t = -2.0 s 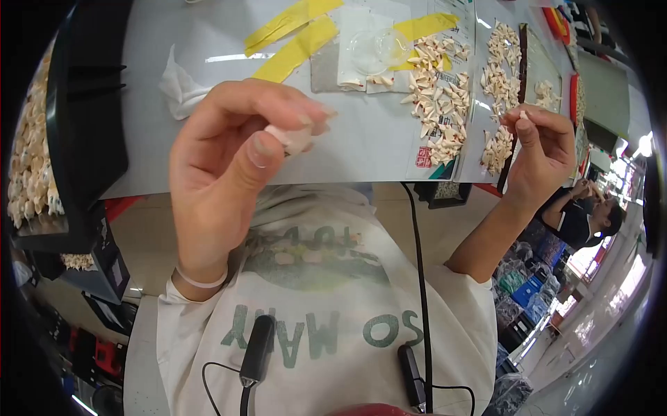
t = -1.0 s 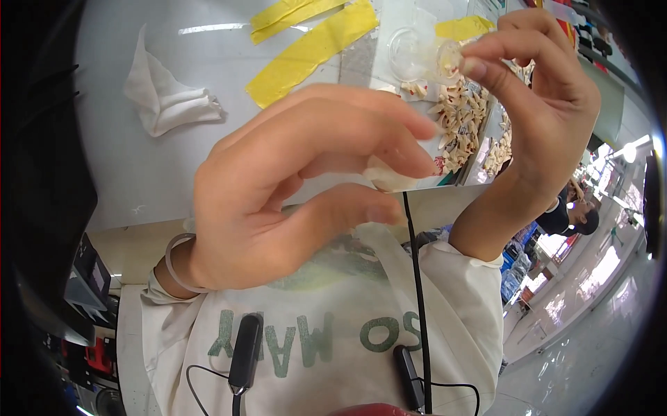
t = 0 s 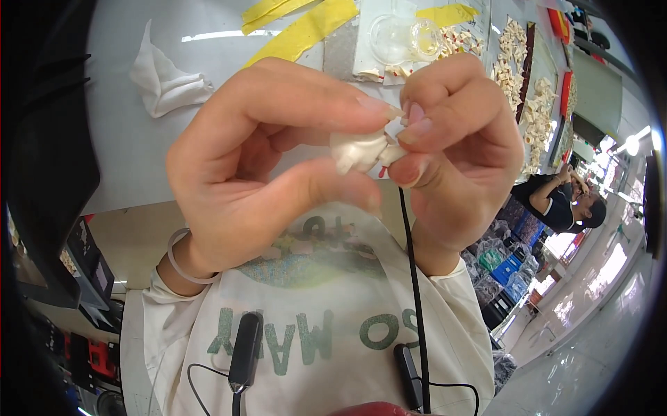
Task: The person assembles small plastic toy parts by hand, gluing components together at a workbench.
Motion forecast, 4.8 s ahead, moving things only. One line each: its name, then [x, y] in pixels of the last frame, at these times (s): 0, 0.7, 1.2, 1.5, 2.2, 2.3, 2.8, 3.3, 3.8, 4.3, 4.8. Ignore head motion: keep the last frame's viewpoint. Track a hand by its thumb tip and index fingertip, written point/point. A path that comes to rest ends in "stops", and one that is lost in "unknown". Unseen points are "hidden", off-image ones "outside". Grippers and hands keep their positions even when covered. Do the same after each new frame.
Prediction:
cream doll head: [359, 150] [367, 155] [346, 143] [347, 136] [348, 134] [348, 133] [335, 128] [321, 122] [310, 102] [341, 122] [359, 105]
small pointed doll ear: [391, 155] [397, 156] [369, 141] [368, 135] [369, 133] [368, 132] [353, 126] [337, 121] [321, 115] [358, 135] [359, 128]
left hand: [369, 192]/[348, 112] [374, 185]/[370, 126] [372, 182]/[362, 111] [370, 165]/[358, 97] [362, 155]/[359, 102] [362, 155]/[358, 101] [348, 138]/[358, 106] [351, 129]/[354, 79] [337, 131]/[346, 86] [384, 152]/[357, 105] [373, 142]/[377, 81]
right hand: [379, 200]/[415, 140] [500, 107]/[514, 95] [483, 78]/[481, 68] [478, 80]/[477, 64] [486, 77]/[482, 62] [485, 74]/[482, 57] [507, 92]/[519, 72] [471, 91]/[470, 79] [491, 93]/[496, 77] [487, 109]/[492, 103] [484, 112]/[494, 101]

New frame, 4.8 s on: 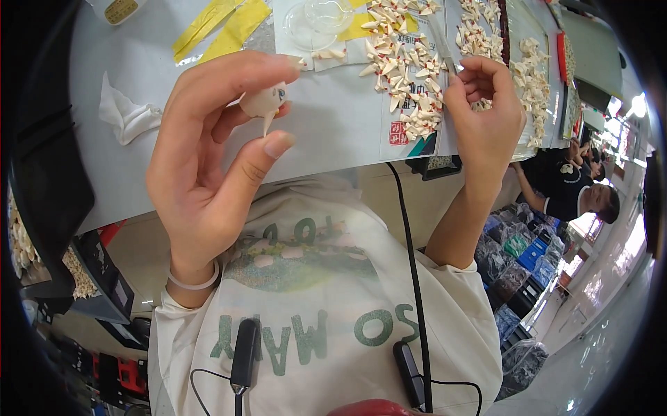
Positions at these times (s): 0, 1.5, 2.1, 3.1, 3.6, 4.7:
cream doll head: [263, 101] [275, 102] [275, 107] [281, 111] stops
thin metal tool: [443, 49] hidden [468, 99] hidden hidden hidden
pile of red-marked doll ears: [402, 68] [394, 55] [384, 36] [406, 8] [402, 44] [403, 39]
left hand: [288, 133]/[276, 72] [263, 115]/[279, 77] [260, 116]/[277, 78] [263, 123]/[284, 88] [262, 124]/[277, 83] [264, 128]/[286, 86]
right hand: [458, 81]/[467, 67] [368, 99]/[418, 37] [357, 62]/[385, 4] [402, 55]/[384, 27] [426, 37]/[419, 4] [439, 67]/[444, 55]

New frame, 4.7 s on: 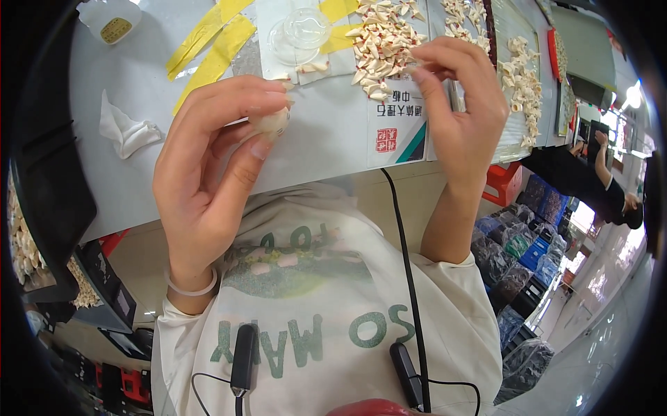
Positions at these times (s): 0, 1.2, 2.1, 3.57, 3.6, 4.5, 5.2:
cream doll head: [271, 121] [224, 128] [240, 119] [255, 130] [274, 125] hidden hidden
small pointed doll ear: [412, 67] [413, 28] [302, 36] hidden hidden hidden hidden
left hand: [255, 138]/[273, 98] [191, 141]/[228, 88] [241, 132]/[248, 86] [233, 136]/[224, 75] [228, 133]/[221, 73] unknown
right hand: [423, 71]/[427, 59] [422, 36]/[428, 21] [339, 28]/[310, 12] [272, 143]/[275, 88] [281, 135]/[285, 85] [528, 88]/[532, 81] [528, 90]/[539, 79]

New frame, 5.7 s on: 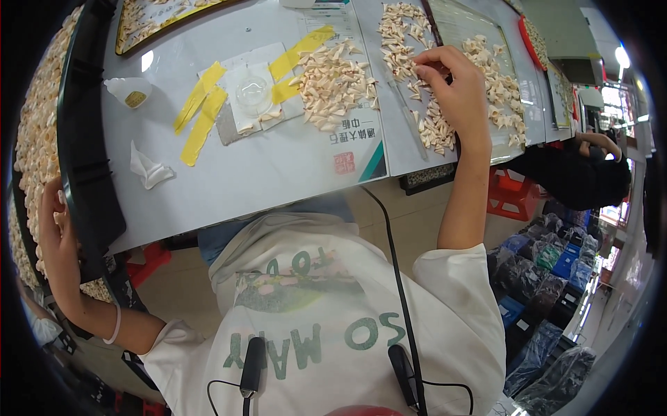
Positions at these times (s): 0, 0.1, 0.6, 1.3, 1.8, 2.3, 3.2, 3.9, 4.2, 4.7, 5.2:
cream doll head: hidden hidden [62, 187] [46, 205] [85, 278] [202, 214] [215, 170] [246, 171] [243, 167] [225, 168] [235, 177]
small pointed doll ear: hidden hidden hidden hidden hidden [447, 102] [340, 82] [246, 84] [269, 84] [240, 166] [247, 172]
left hand: [63, 207]/[54, 177] [67, 213]/[63, 187] [64, 199]/[62, 193] [50, 208]/[42, 190] [96, 279]/[79, 289] [224, 244]/[204, 204] [235, 201]/[224, 158] [249, 198]/[243, 159] [249, 195]/[242, 151] [237, 199]/[219, 151] [251, 198]/[225, 166]
right hand: [425, 70]/[424, 61] [425, 68]/[425, 62] [435, 69]/[434, 63] [456, 65]/[453, 55] [474, 74]/[472, 63] [457, 109]/[446, 85] [346, 87]/[347, 64] [259, 77]/[246, 67] [280, 74]/[268, 67] [235, 180]/[252, 144] [247, 179]/[254, 155]

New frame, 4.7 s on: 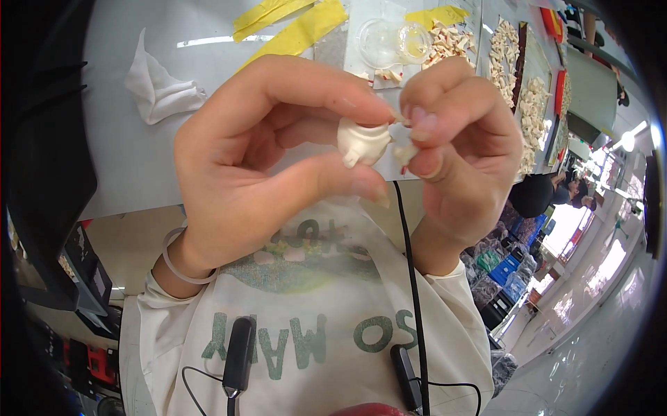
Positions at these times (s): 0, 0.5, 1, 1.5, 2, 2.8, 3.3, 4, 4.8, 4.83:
cream doll head: [363, 141] [359, 154] [348, 126] [346, 115] [350, 112] [370, 148] [357, 129] [365, 132] [362, 145] [363, 146]
small pointed doll ear: [404, 155] [379, 153] [372, 125] [352, 106] [334, 93] hidden hidden hidden hidden hidden
small pointed doll ear: hidden hidden hidden [458, 70] [499, 107] [461, 51] [405, 39] [438, 50] [405, 157] [399, 157]
left hand: [374, 197]/[356, 108] [362, 186]/[364, 137] [369, 165]/[369, 100] [367, 149]/[342, 82] [371, 139]/[355, 73] [379, 191]/[375, 124] [356, 143]/[357, 86] [373, 164]/[365, 92] [388, 206]/[367, 102] [388, 203]/[366, 102]
right hand: [409, 180]/[426, 129] [369, 160]/[406, 138] [465, 81]/[455, 47] [469, 77]/[471, 66] [496, 115]/[510, 95] [470, 64]/[491, 49] [435, 39]/[425, 27] [434, 60]/[454, 42] [392, 182]/[421, 150] [389, 179]/[417, 149]

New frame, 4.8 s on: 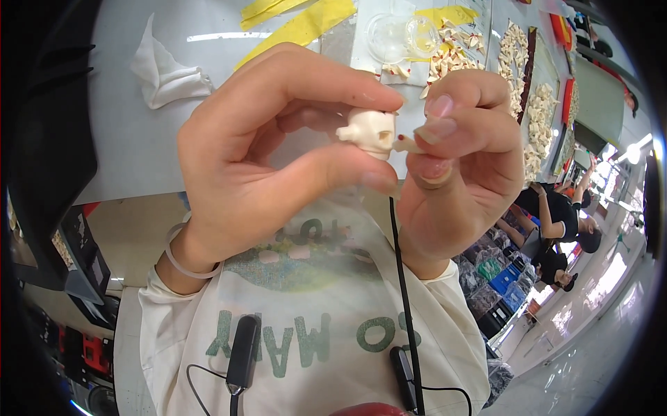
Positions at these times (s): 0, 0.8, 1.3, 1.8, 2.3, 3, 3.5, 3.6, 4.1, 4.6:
cream doll head: [369, 132] [362, 133] [382, 157] [541, 132] hidden hidden hidden hidden hidden hidden
small pointed doll ear: [405, 145] [379, 133] hidden hidden hidden hidden hidden hidden hidden hidden
small pointed doll ear: hidden hidden hidden hidden hidden hidden hidden hidden [536, 134] [533, 163]
left hand: [392, 192]/[373, 90] [387, 166]/[366, 105] [368, 172]/[360, 72] [385, 156]/[395, 118] [340, 223]/[368, 192] unknown
right hand: [395, 166]/[425, 138] [373, 158]/[403, 128] [372, 170]/[405, 133] [541, 136]/[545, 122] [549, 139]/[557, 128] [544, 140]/[553, 132] [519, 116]/[520, 111] [521, 111]/[522, 108] [537, 139]/[546, 129] [541, 174]/[529, 149]

